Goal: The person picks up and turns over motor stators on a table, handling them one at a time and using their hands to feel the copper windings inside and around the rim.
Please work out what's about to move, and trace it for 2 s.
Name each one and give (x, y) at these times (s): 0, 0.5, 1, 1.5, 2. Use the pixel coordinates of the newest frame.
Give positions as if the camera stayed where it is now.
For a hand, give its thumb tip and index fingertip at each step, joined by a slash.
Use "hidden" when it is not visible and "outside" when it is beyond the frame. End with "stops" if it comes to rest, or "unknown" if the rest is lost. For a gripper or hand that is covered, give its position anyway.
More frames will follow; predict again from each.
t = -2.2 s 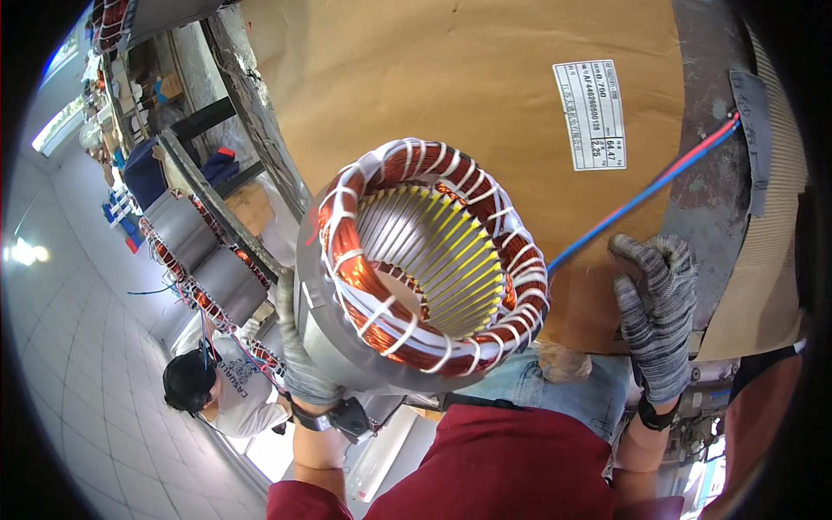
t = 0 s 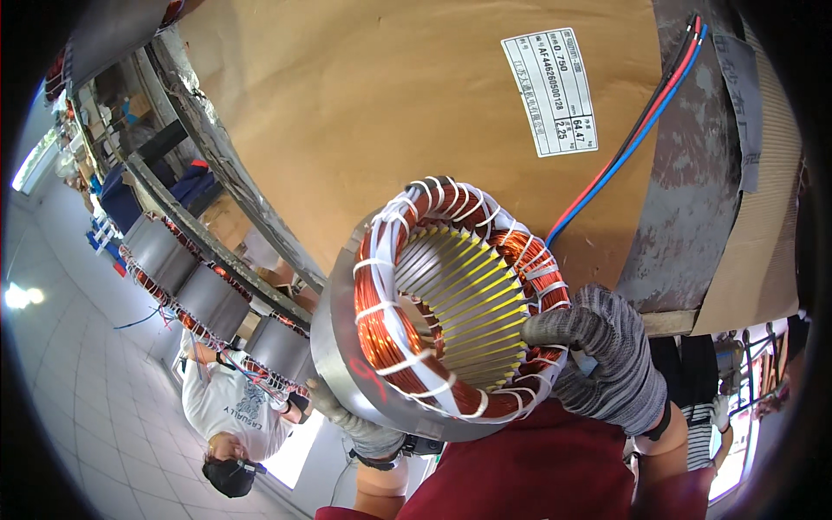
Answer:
steel motor stator with copper windings: (439, 312) (459, 312) (456, 304) (480, 325) (481, 319)
left hand: (308, 382)/(337, 343) (346, 391)/(343, 357) (338, 389)/(343, 349) (393, 420)/(402, 366) (385, 414)/(415, 362)
right hand: (553, 363)/(537, 332) (597, 292)/(571, 267) (598, 317)/(589, 292) (597, 309)/(578, 288) (583, 281)/(546, 260)

